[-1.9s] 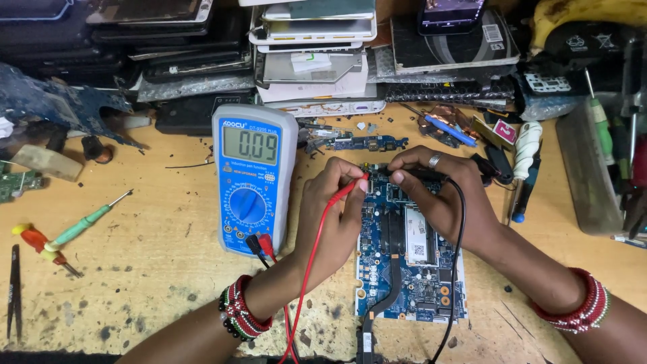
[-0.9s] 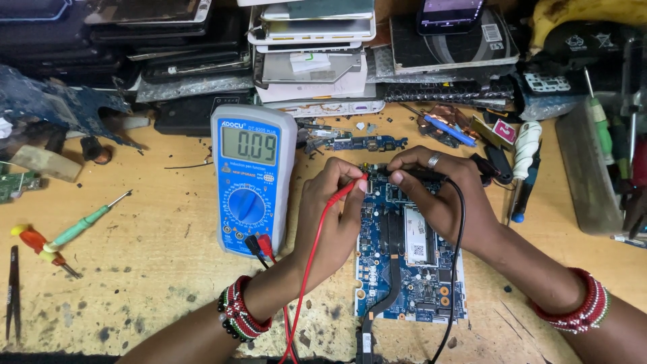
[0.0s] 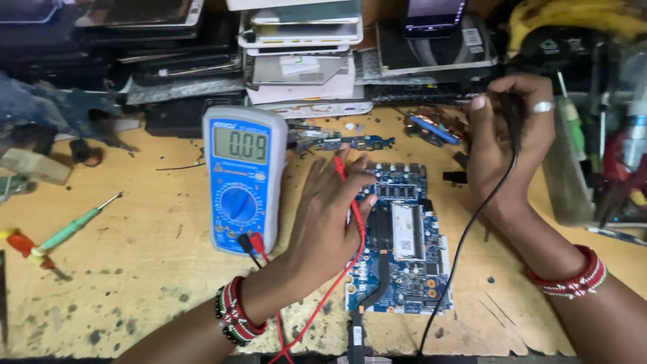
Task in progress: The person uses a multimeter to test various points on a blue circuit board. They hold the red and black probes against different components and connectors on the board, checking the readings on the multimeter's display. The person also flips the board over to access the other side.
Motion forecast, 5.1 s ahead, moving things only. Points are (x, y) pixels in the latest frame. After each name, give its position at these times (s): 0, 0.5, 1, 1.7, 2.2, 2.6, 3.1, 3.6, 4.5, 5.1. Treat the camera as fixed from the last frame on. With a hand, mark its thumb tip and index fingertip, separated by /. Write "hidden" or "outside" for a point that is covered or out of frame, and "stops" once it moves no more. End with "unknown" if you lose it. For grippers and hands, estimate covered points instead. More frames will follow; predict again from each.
red multimeter probe: (348, 190) (352, 194) (350, 191) (349, 191) (349, 193) (348, 192) (346, 193) (346, 190) (340, 187) (325, 196)
black multimeter probe: (508, 116) (456, 130) (448, 138) (426, 148) (430, 143) (424, 147) (435, 138) (476, 132) (469, 134) (471, 130)
small narrow blue circuit board: (358, 143) (358, 143) (358, 143) (358, 143) (358, 142) (355, 140) (346, 139) stops
left hand: (371, 199)/(374, 188) (381, 208)/(376, 190) (377, 206)/(372, 193) (376, 210)/(372, 192) (377, 210)/(370, 191) (377, 209)/(368, 188) (375, 208)/(368, 187) (377, 209)/(370, 189) (370, 195)/(363, 186) (337, 177)/(337, 157)
right hand: (484, 91)/(494, 92) (432, 122)/(428, 108) (418, 136)/(414, 128) (411, 150)/(405, 144) (411, 143)/(399, 137) (409, 150)/(398, 143) (417, 137)/(408, 133) (460, 111)/(468, 112) (449, 115)/(457, 109) (450, 109)/(453, 99)

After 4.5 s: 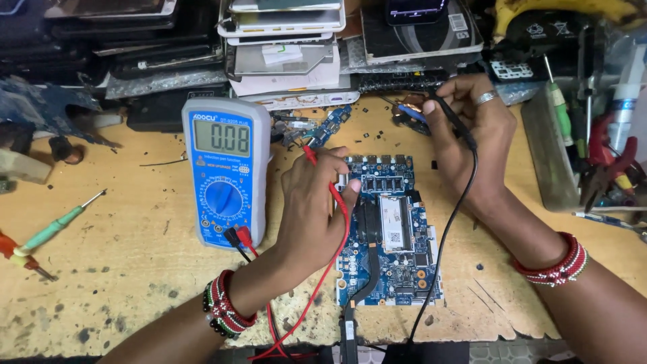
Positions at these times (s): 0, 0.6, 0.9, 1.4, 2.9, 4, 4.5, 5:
blue laptop motherboard: (386, 230) (386, 230) (386, 230) (383, 228) (391, 212) (417, 124) (403, 119) (394, 122)
red multimeter probe: (325, 176) (308, 185) (305, 181) (309, 186) (305, 185) (314, 196) (296, 197) (296, 191)
black multimeter probe: (453, 119) (453, 115) (451, 116) (416, 151) (416, 143) (507, 96) (500, 114) (486, 121)
left hand: (355, 184)/(348, 174) (319, 165)/(320, 146) (318, 164)/(312, 140) (325, 166)/(324, 153) (322, 168)/(320, 142) (349, 205)/(371, 163) (313, 170)/(342, 168) (307, 171)/(330, 150)
right hand: (433, 100)/(441, 94) (432, 93)/(436, 83) (428, 96)/(432, 84) (377, 153)/(378, 137) (387, 141)/(374, 127) (488, 88)/(493, 70) (482, 88)/(484, 81) (466, 96)/(473, 80)

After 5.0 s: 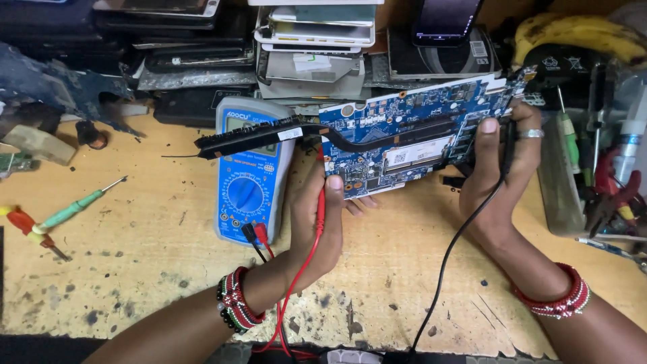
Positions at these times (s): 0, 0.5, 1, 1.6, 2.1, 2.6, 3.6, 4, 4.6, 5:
blue laptop motherboard: (417, 140) (427, 141) (431, 151) (465, 176) (466, 177) (464, 175) (467, 180) (474, 180) (465, 168) (410, 147)
red multimeter probe: (321, 197) (319, 189) (320, 191) (355, 208) (358, 213) (360, 212) (363, 224) (365, 223) (358, 209) (325, 213)
black multimeter probe: (508, 147) (510, 156) (506, 153) hidden hidden hidden hidden hidden hidden (525, 131)
left hand: (336, 179)/(357, 161) (333, 179)/(351, 162) (339, 189)/(356, 170) (407, 226)/(400, 199) (413, 246)/(398, 214) (406, 244)/(397, 214) (395, 242)/(404, 220) (402, 246)/(403, 223) (402, 224)/(398, 201) (352, 199)/(344, 214)
right hand: (491, 123)/(497, 108) (484, 139)/(498, 130) (466, 137)/(481, 126) (528, 115)/(498, 94) (549, 133)/(521, 113) (507, 205)/(491, 190) (489, 189)/(473, 176) (548, 106)/(515, 87) (515, 99)/(501, 79) (499, 108)/(497, 87)

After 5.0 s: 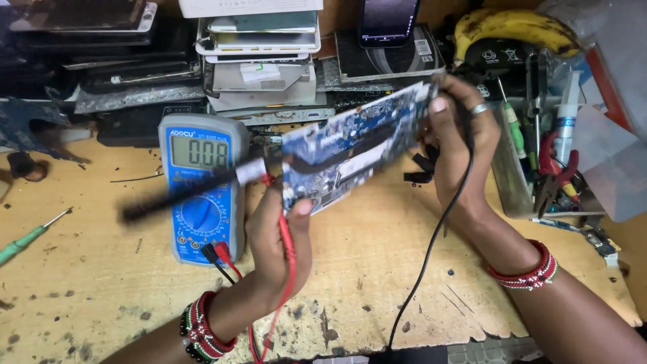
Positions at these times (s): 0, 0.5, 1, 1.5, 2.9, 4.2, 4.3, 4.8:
blue laptop motherboard: (359, 147) (356, 168) (359, 170) (403, 162) (411, 205) (368, 221) (362, 219) (334, 218)
red multimeter probe: (282, 220) (274, 205) (284, 206) (283, 201) (340, 237) (355, 266) (352, 263) (350, 249)
black multimeter probe: (464, 121) (453, 153) (445, 158) (485, 139) (446, 170) (412, 192) (404, 189) (396, 194)
left hand: (306, 204)/(303, 220) (301, 197)/(298, 208) (304, 193)/(315, 198) (298, 196)/(288, 150) (361, 232)/(360, 214) (378, 263)/(382, 243) (375, 257)/(382, 238) (372, 246)/(374, 230)
right hand: (437, 102)/(436, 82) (417, 118)/(404, 120) (398, 125)/(390, 129) (450, 90)/(442, 104) (391, 163)/(402, 158) (384, 178)/(378, 181) (378, 182)/(372, 174) (373, 186)/(360, 177)

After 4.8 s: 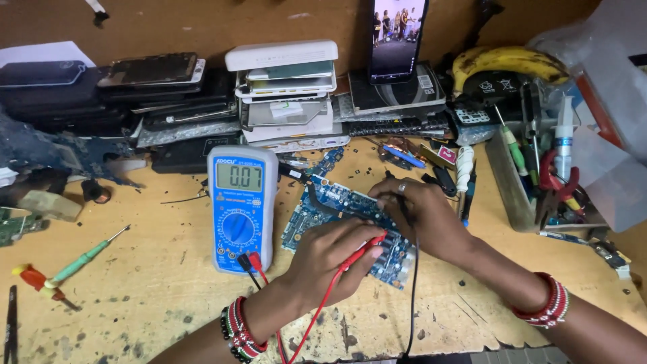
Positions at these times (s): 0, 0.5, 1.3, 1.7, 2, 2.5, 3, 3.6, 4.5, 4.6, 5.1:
red multimeter probe: (361, 252) (367, 247) (371, 259) (373, 261) (372, 262) (373, 259) (378, 262) (369, 261) (183, 247) (187, 246) (198, 234)
black multimeter probe: (402, 206) (443, 180) (439, 212) (443, 216) (447, 212) (445, 215) (443, 216) (439, 218) (446, 225) stops
left hand: (379, 248)/(382, 236) (386, 247)/(387, 230) (388, 256)/(391, 242) (390, 258)/(395, 242) (388, 259)/(394, 243) (389, 257)/(395, 243) (396, 264)/(398, 249) (383, 257)/(387, 243) (235, 234)/(228, 223) (234, 240)/(227, 224) (225, 236)/(238, 225)
right hand: (382, 200)/(370, 192) (413, 182)/(404, 171) (414, 219)/(418, 217) (415, 222)/(424, 225) (418, 219)/(428, 226) (417, 218)/(429, 227) (415, 222)/(424, 228) (411, 230)/(420, 229) (417, 219)/(406, 223) (418, 221)/(407, 226) (415, 223)/(404, 229)

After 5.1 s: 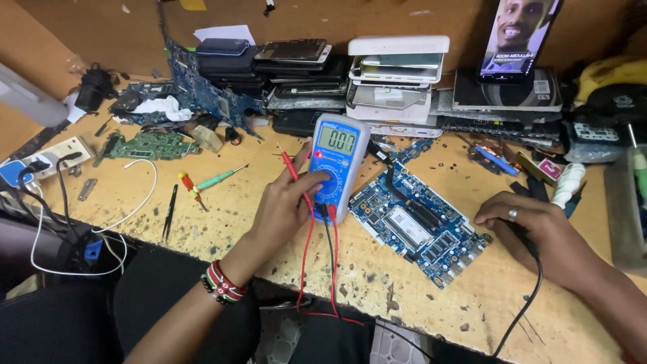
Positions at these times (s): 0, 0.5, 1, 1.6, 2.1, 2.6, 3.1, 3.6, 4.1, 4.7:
red multimeter probe: (297, 178) (298, 192) (305, 183) (300, 184) stops
black multimeter probe: (520, 235) (515, 234) (515, 236) (513, 236) (510, 236) (510, 235) (510, 236) (509, 235) (413, 232) (340, 195)
left hand: (316, 186)/(327, 179) (318, 192)/(322, 177) (316, 186)/(332, 181) (326, 184)/(322, 179) (324, 185)/(328, 176) (319, 184)/(328, 174) (319, 184)/(329, 175) (321, 185)/(329, 176) (312, 177)/(318, 158) (319, 178)/(323, 158)
right hand: (490, 222)/(476, 225) (487, 223)/(473, 224) (486, 224)/(471, 225) (483, 225)/(469, 225) (482, 225)/(468, 224) (481, 225)/(466, 223) (481, 225)/(466, 225) (478, 221)/(464, 219) (379, 209)/(379, 206) (314, 182)/(317, 184)

